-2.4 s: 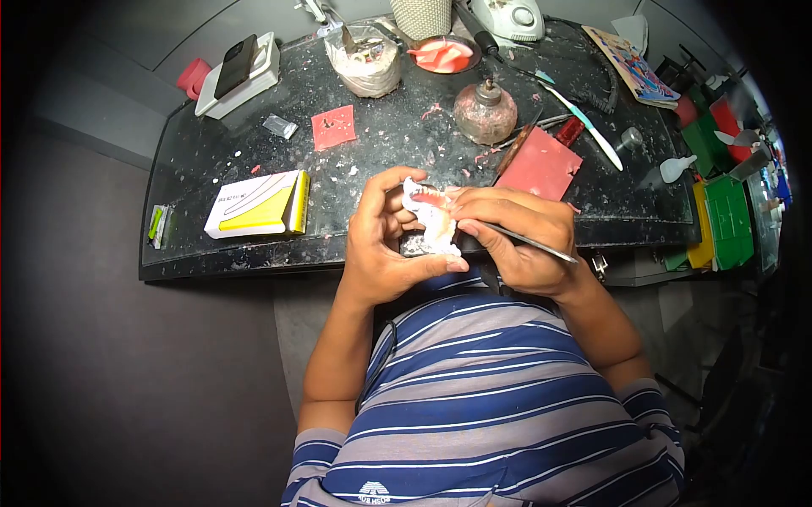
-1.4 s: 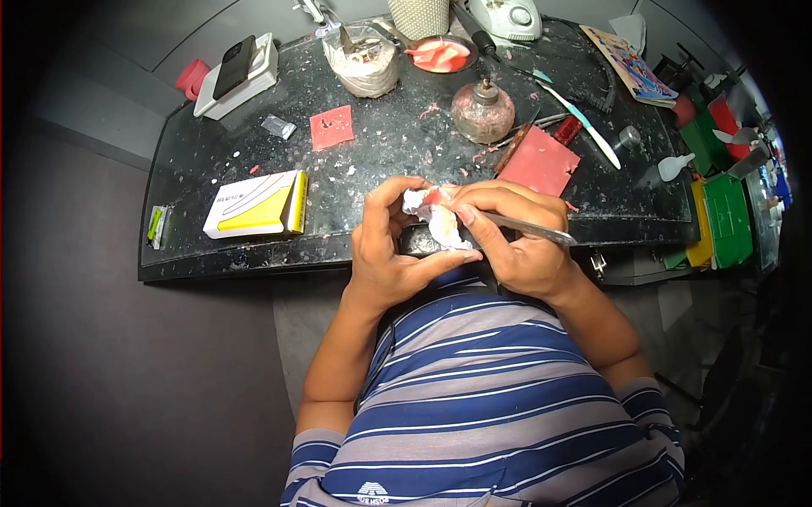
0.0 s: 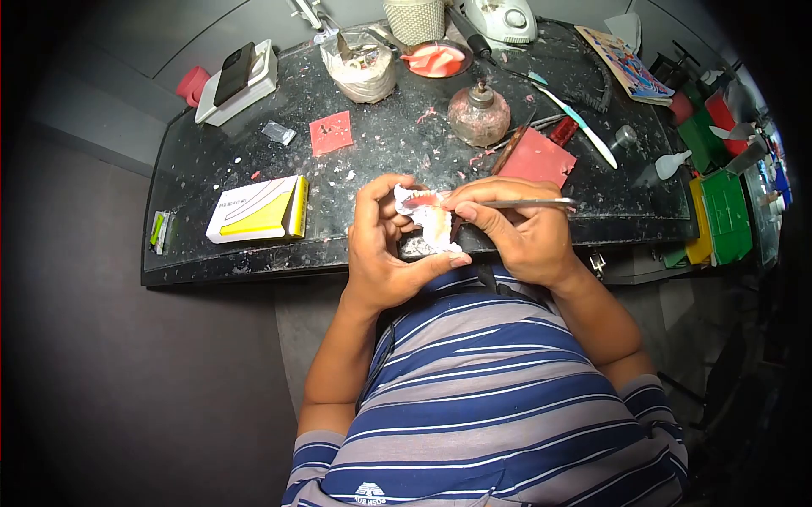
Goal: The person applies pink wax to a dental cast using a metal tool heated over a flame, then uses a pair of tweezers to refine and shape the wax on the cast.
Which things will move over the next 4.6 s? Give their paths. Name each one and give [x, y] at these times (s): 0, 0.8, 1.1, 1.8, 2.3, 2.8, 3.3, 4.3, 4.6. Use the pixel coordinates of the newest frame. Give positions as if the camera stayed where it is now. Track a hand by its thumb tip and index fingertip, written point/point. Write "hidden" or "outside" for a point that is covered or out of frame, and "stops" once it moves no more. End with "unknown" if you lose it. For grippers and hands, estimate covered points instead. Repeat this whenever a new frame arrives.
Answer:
white dental cast with pink wax: [428, 218] [413, 208] [417, 210] [424, 215] [421, 215] [420, 209] [424, 208] [429, 212] [405, 236]
metal wax carving tool: [514, 204] [605, 128] [568, 171] [505, 230] [502, 236] [520, 211] [511, 219] [523, 227] [500, 257]
left hand: [462, 264]/[408, 177] [401, 241]/[415, 166] [412, 241]/[420, 169] [452, 257]/[407, 167] [447, 253]/[404, 169] [448, 253]/[405, 160] [454, 258]/[404, 156] [451, 258]/[422, 165] [408, 253]/[429, 208]
right hand: [465, 208]/[456, 206] [570, 124]/[566, 127] [530, 160]/[516, 154] [457, 217]/[450, 206] [459, 221]/[450, 209] [476, 209]/[463, 201] [462, 209]/[455, 197] [476, 231]/[475, 218] [454, 266]/[449, 251]

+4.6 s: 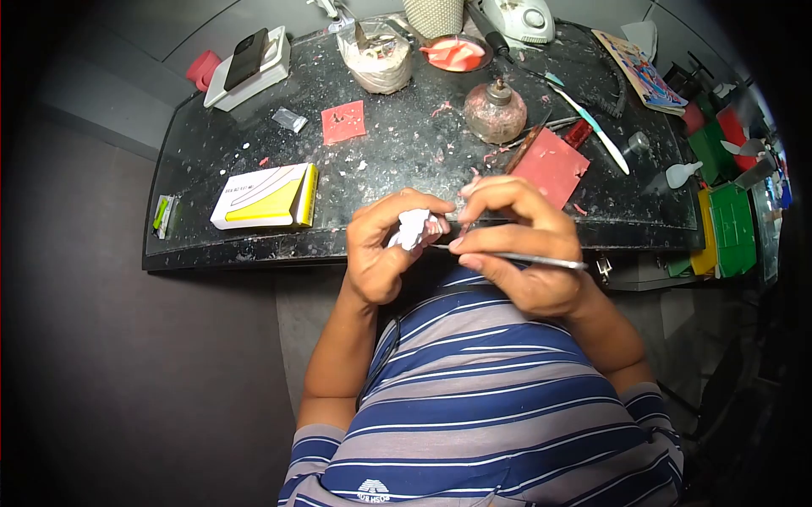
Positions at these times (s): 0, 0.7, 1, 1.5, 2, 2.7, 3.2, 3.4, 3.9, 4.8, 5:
white dental cast with pink wax: [417, 229] [414, 237] [414, 237] [420, 237] [420, 237] [434, 231] [446, 232] [449, 231] [442, 230] [433, 218] [432, 219]
metal wax carving tool: [514, 256] [490, 277] [486, 275] [497, 278] [502, 279] [511, 269] [512, 268] [511, 258] [511, 255] [507, 258] [503, 259]
left hand: [420, 247]/[443, 202] [281, 240]/[446, 212] [288, 244]/[448, 206] [296, 237]/[450, 210] [295, 231]/[448, 212] [329, 205]/[463, 213] [375, 181]/[473, 215] [400, 165]/[472, 210] [396, 141]/[476, 212] [320, 215]/[455, 197] [323, 214]/[455, 197]
right hand: [467, 263]/[463, 247] [451, 267]/[447, 254] [448, 267]/[442, 247] [455, 268]/[451, 251] [463, 271]/[459, 253] [479, 262]/[473, 244] [482, 258]/[478, 243] [486, 253]/[483, 241] [485, 256]/[476, 235] [464, 252]/[462, 233] [462, 254]/[458, 236]

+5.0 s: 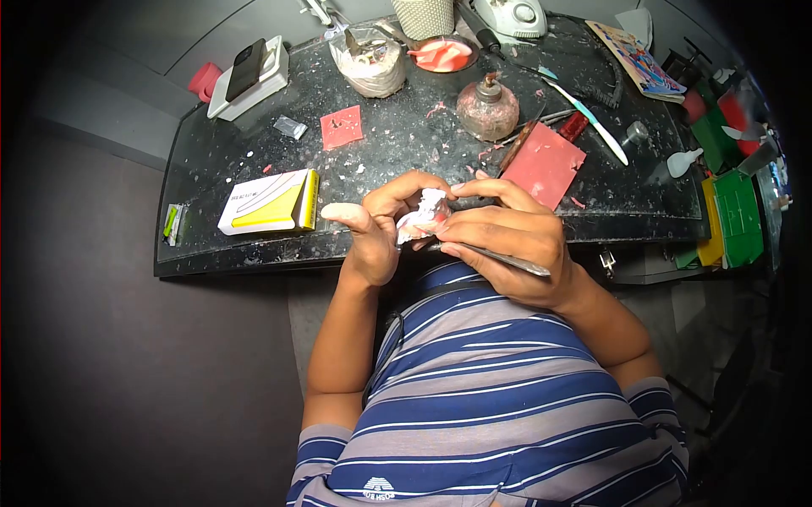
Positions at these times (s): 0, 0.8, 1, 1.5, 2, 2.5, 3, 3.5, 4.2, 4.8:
white dental cast with pink wax: [424, 218] [420, 213] [422, 215] [411, 193] [427, 202] [436, 204] [440, 206] [438, 203] [439, 208] [416, 197]
metal wax carving tool: [495, 255] [497, 271] [511, 256] [590, 170] [512, 206] [509, 204] [511, 200] [513, 202] [509, 168] [615, 130]
left hand: [316, 218]/[449, 195] [300, 190]/[445, 193] [303, 196]/[447, 195] [373, 161]/[419, 158] [391, 179]/[417, 174] [404, 183]/[419, 177] [414, 193]/[423, 180] [410, 188]/[419, 178] [415, 194]/[423, 179] [381, 167]/[423, 168]
right hand: [455, 251]/[449, 233] [456, 244]/[453, 232] [465, 239]/[462, 225] [561, 155]/[551, 152] [466, 202]/[458, 191] [466, 198]/[462, 192] [468, 198]/[465, 191] [469, 196]/[461, 186] [482, 169]/[464, 179] [590, 122]/[577, 124]

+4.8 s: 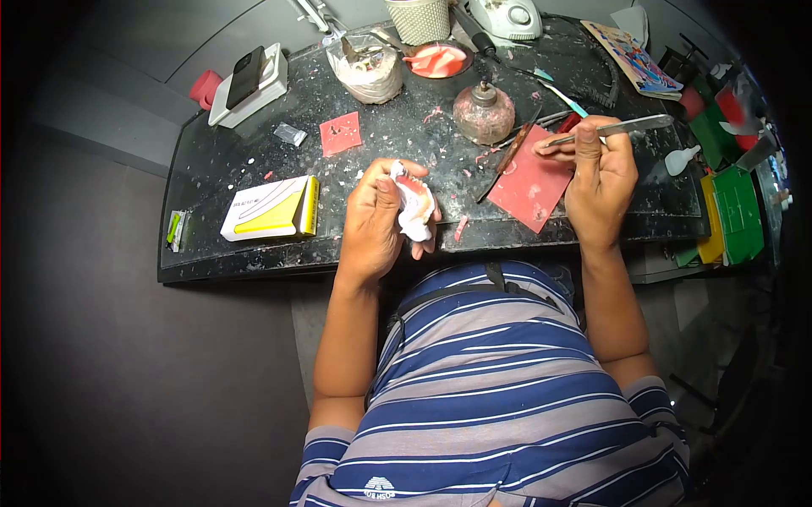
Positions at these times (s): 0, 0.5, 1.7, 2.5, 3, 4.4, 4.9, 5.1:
white dental cast with pink wax: [414, 202] [389, 184] [399, 196] [403, 206] [410, 225] [420, 227] [423, 220] [421, 220]
metal wax carving tool: [609, 131] [571, 158] [562, 173] [555, 167] [583, 164] [518, 224] [523, 211] [516, 214]
left hand: [379, 173]/[420, 173] [406, 204]/[373, 133] [442, 216]/[394, 157] [440, 212]/[393, 174] [449, 223]/[399, 192] [454, 231]/[414, 195] [457, 236]/[426, 187] [459, 237]/[427, 187]
right hand: [584, 123]/[571, 126] [568, 178]/[588, 196] [568, 210]/[574, 188] [583, 187]/[577, 172] [541, 182]/[536, 170] [472, 229]/[466, 223] stops

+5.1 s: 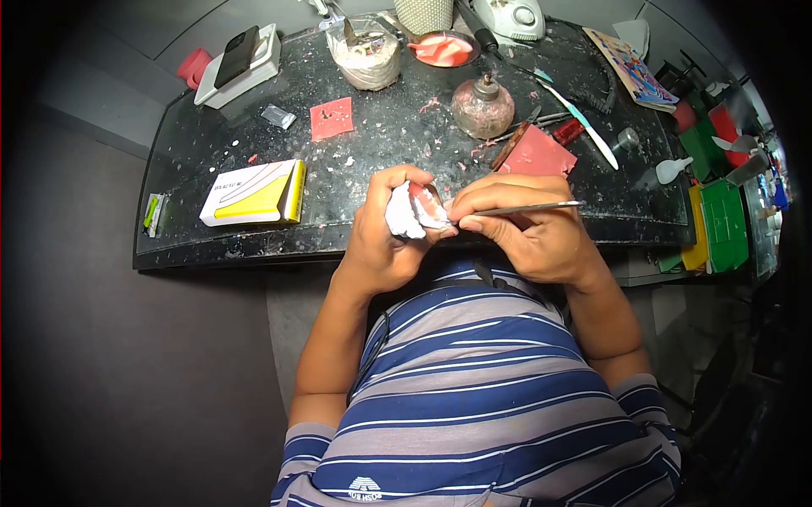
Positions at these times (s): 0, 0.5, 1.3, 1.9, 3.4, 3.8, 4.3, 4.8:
white dental cast with pink wax: [415, 210] [427, 214] [409, 198] [409, 219] [403, 224] stops
metal wax carving tool: [518, 209] [518, 198] [581, 130] [502, 259] [499, 276] [493, 280] [496, 279] [501, 277]
left hand: [453, 230]/[424, 177] [446, 245]/[437, 188] [446, 211]/[404, 173] [447, 217]/[391, 200] [439, 227]/[384, 193] [441, 231]/[386, 192] [444, 234]/[387, 190] [442, 232]/[392, 186]
right hand: [470, 219]/[463, 213] [479, 215]/[469, 213] [553, 131]/[544, 130] [463, 220]/[454, 202] [454, 235]/[447, 211] [437, 239]/[431, 220] [445, 241]/[435, 220] [452, 239]/[440, 217]

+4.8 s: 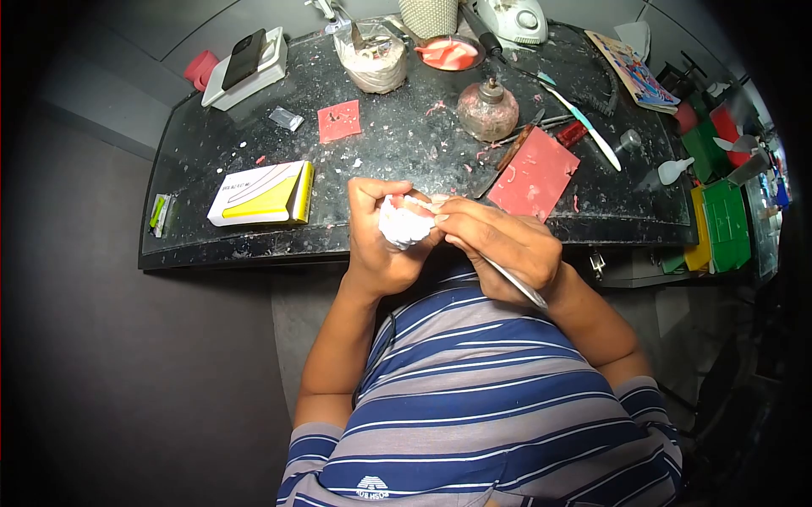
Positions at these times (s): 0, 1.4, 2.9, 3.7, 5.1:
metal wax carving tool: [507, 275] [516, 261] [499, 277] [507, 281] [513, 274]
left hand: [449, 232]/[400, 186] [448, 220]/[424, 175] stops
right hand: [459, 238]/[448, 216] [465, 225]/[463, 206] [448, 236]/[445, 213] [460, 236]/[451, 214] [458, 235]/[452, 219]

